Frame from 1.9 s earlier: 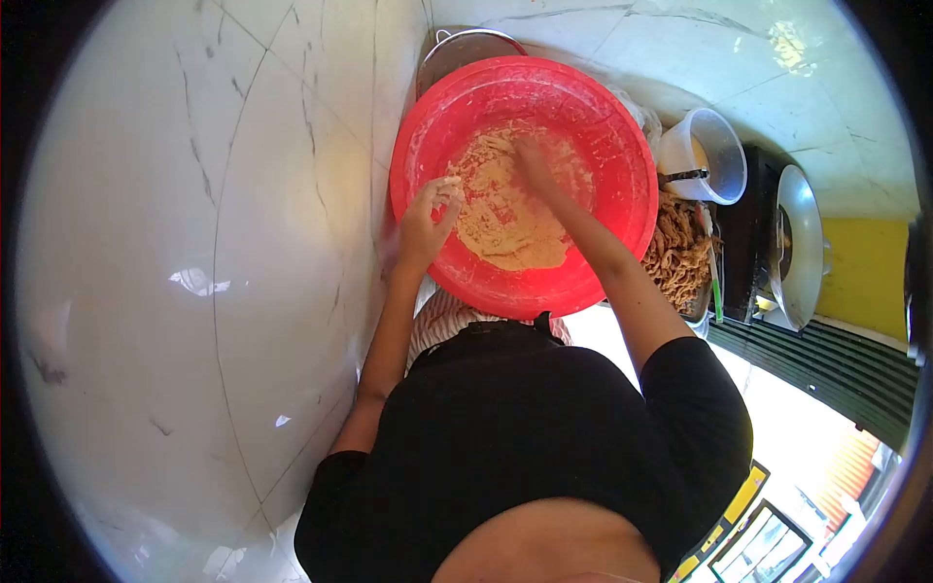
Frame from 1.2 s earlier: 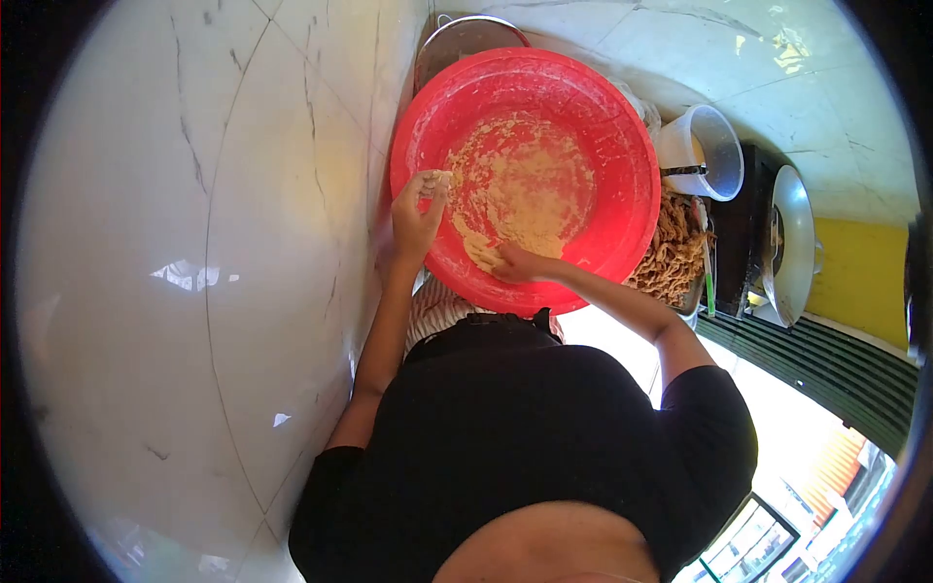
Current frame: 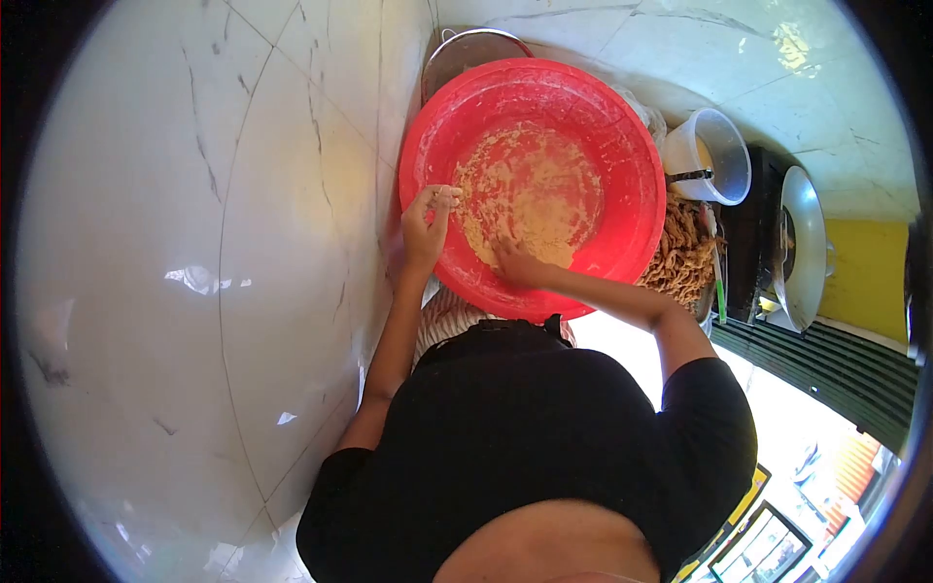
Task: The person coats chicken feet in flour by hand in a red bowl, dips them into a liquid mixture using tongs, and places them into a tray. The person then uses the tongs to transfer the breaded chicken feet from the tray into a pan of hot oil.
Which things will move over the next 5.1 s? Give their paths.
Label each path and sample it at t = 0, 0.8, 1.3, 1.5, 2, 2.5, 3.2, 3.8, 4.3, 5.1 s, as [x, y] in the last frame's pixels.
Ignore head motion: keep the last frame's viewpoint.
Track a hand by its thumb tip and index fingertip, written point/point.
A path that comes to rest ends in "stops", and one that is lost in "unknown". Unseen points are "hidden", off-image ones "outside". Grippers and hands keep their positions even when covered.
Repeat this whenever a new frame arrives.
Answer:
flour-coated chicken foot: [483, 245] [466, 186] [510, 265] [523, 250] [520, 210] [513, 260] [532, 252] [485, 225] [458, 208] [496, 204]
right hand: [491, 270]/[493, 240] [470, 199]/[465, 175] [530, 288]/[525, 267] [533, 254]/[529, 251] [509, 255]/[502, 214] [523, 271]/[518, 260] [550, 276]/[535, 244] [482, 227]/[482, 215] [466, 221]/[462, 195] [482, 202]/[482, 195]

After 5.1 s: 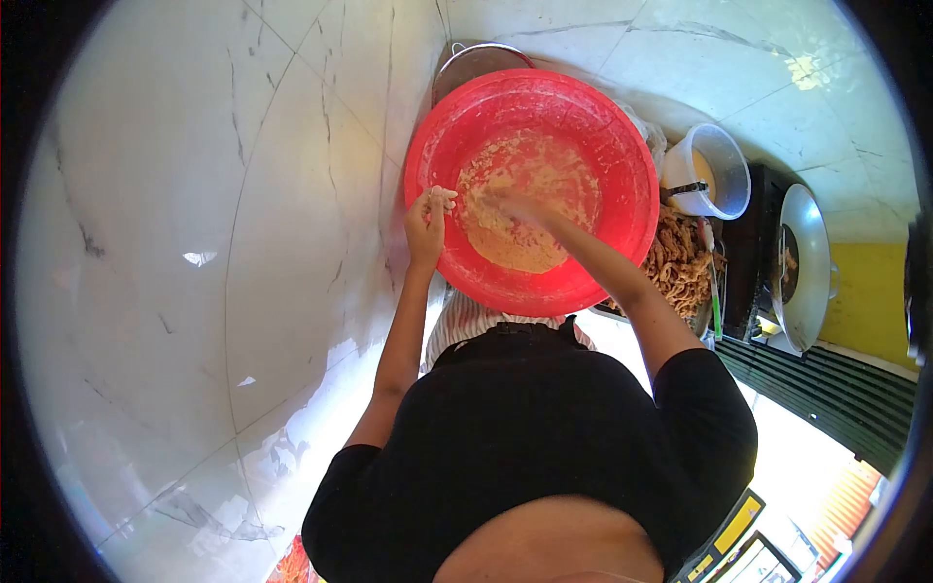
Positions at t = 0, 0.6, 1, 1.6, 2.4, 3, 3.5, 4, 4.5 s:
flour-coated chicken foot: [493, 206] [496, 262] [505, 261] [481, 178] [505, 225] [468, 174] [513, 260] [483, 225] [470, 170]
right hand: [478, 202]/[482, 197] [503, 280]/[496, 250] [505, 256]/[493, 253] [483, 192]/[486, 171] [502, 213]/[495, 218] [468, 189]/[472, 169] [522, 282]/[523, 255] [478, 217]/[477, 219] [467, 187]/[480, 165]

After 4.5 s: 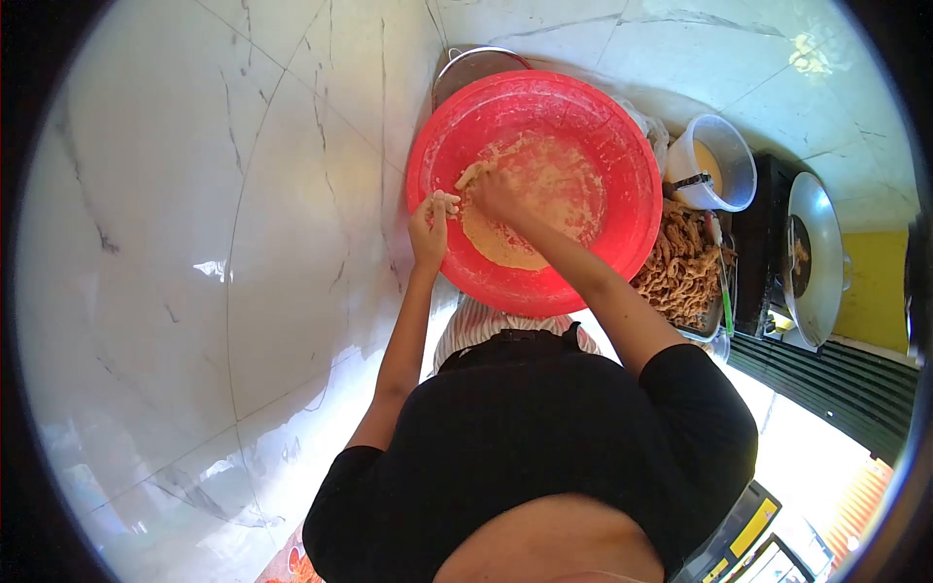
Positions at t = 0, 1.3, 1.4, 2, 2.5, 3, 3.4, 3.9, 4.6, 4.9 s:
flour-coated chicken foot: [474, 173] [521, 237] [522, 236] [578, 249] [590, 231] [589, 222] [559, 264] [567, 218] [568, 221] [563, 205]
left hand: [437, 195]/[454, 198] [515, 255]/[509, 226] [521, 255]/[507, 225] [585, 236]/[574, 245] [583, 265]/[590, 233] [587, 242]/[589, 214] [562, 275]/[559, 263] [565, 225]/[561, 208] [567, 215]/[563, 230] [567, 217]/[558, 205]
right hand: [471, 191]/[483, 168] [602, 227]/[601, 213] [606, 235]/[609, 221] [629, 227]/[626, 217] [628, 227]/[624, 220] [624, 229]/[622, 223] [626, 229]/[622, 223] [622, 229]/[620, 225] [614, 223]/[614, 220] [573, 212]/[567, 201]

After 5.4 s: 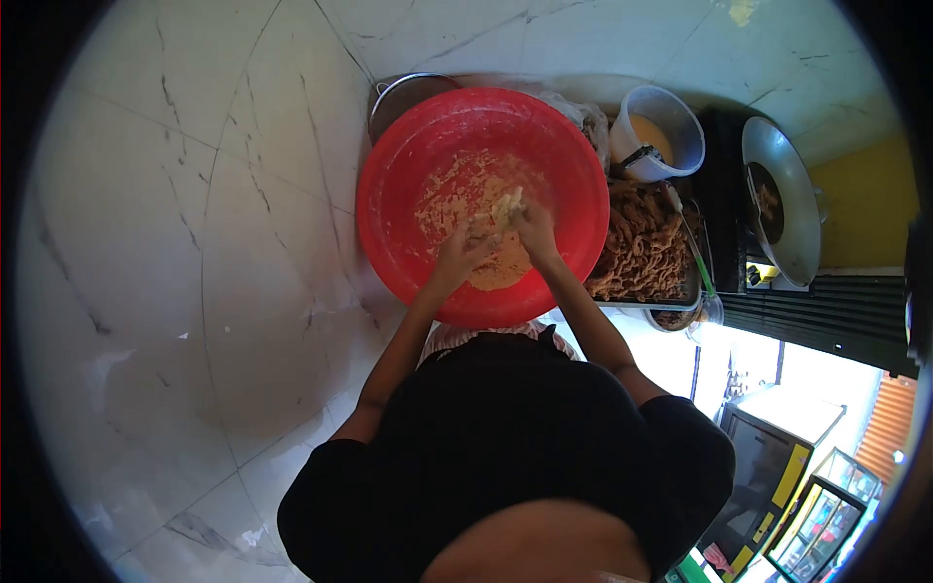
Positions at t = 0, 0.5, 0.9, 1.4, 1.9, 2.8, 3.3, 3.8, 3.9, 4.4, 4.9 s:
flour-coated chicken foot: [507, 210] [489, 217] [489, 220] [482, 223] [462, 262] [428, 270] [459, 219] [486, 203] [486, 206] [466, 209] [458, 204]
left hand: [494, 235]/[481, 213] [492, 238]/[499, 242] [486, 234]/[497, 236] [468, 263]/[472, 270] [418, 254]/[418, 246] [395, 249]/[413, 248] [468, 222]/[477, 224] [473, 191]/[486, 188] [476, 196]/[483, 190] [462, 186]/[477, 181] [442, 190]/[455, 180]
right hand: [509, 203]/[503, 204] [497, 203]/[487, 206] [502, 197]/[484, 204] [491, 223]/[488, 227] [502, 264]/[503, 263] [449, 262]/[450, 271] [476, 231]/[475, 202] [493, 225]/[503, 192] [492, 227]/[500, 195] [479, 236]/[473, 230] [486, 227]/[473, 219]

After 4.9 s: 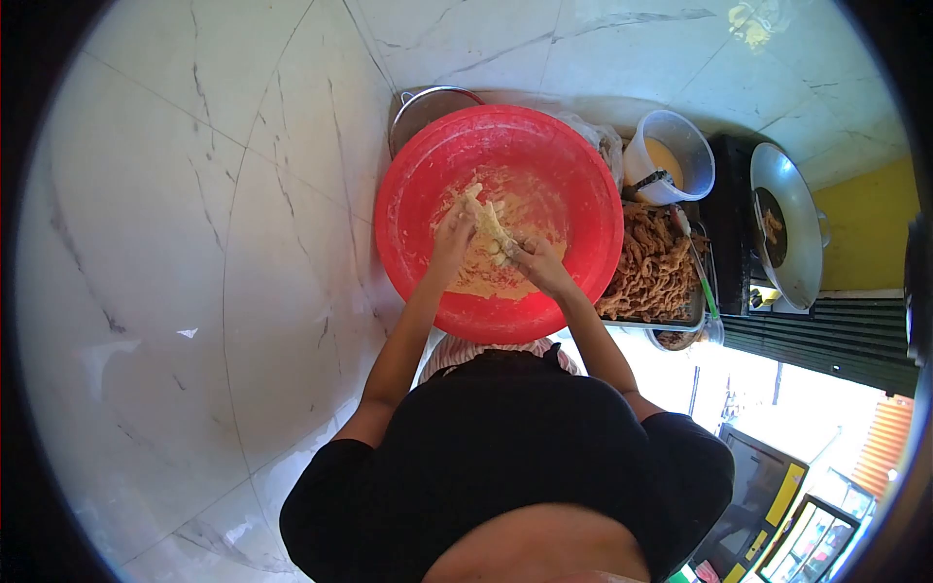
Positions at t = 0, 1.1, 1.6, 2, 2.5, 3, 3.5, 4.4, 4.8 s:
flour-coated chicken foot: [487, 222] [479, 226] [475, 231] [477, 251] [496, 175] [476, 186] stops
flour-coated chicken foot: hidden hidden hidden hidden hidden [455, 252] [447, 227] [484, 269] [478, 233]
left hand: [463, 204]/[476, 196] [482, 226]/[462, 192] [496, 235]/[485, 203] [452, 221]/[472, 216] [394, 233]/[405, 227] [398, 234]/[412, 233] [398, 234]/[412, 233] [402, 234]/[414, 230] [468, 222]/[456, 202]
right hand: [506, 244]/[493, 235] [495, 248]/[486, 233] [496, 258]/[485, 253] [494, 260]/[482, 257] [493, 189]/[496, 177] [471, 261]/[455, 254] [455, 227]/[451, 227] [481, 281]/[479, 276] [486, 248]/[484, 229]

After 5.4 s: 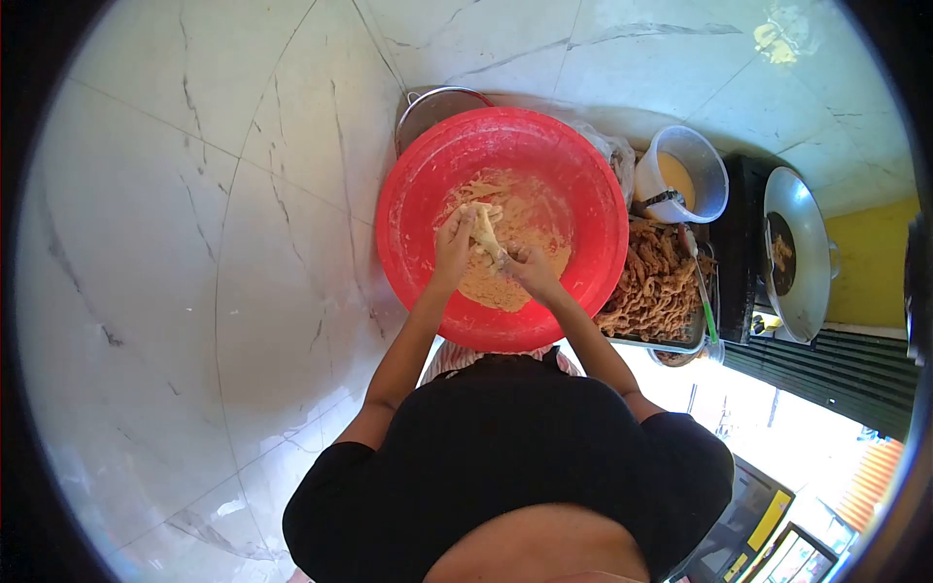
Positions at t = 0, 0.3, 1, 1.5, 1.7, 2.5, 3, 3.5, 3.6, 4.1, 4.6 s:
flour-coated chicken foot: [485, 232] [490, 236] [511, 232] [518, 242] [499, 231] [502, 248] [499, 232] [489, 245] [480, 251] [499, 193] [524, 181]
left hand: [471, 210]/[484, 202] [460, 206]/[479, 199] [507, 240]/[516, 232] [501, 237]/[510, 242] [485, 225]/[492, 227] [505, 246]/[511, 224] [488, 245]/[484, 249] [473, 239]/[482, 246] [472, 238]/[482, 251] [433, 248]/[439, 241] [445, 262]/[443, 251]
right hand: [496, 259]/[485, 249] [509, 263]/[499, 245] [520, 238]/[516, 229] [528, 228]/[516, 217] [510, 253]/[494, 245] [503, 271]/[491, 260] [508, 258]/[502, 248] [498, 271]/[488, 261] [493, 278]/[484, 273] [513, 211]/[508, 203] [540, 257]/[538, 232]

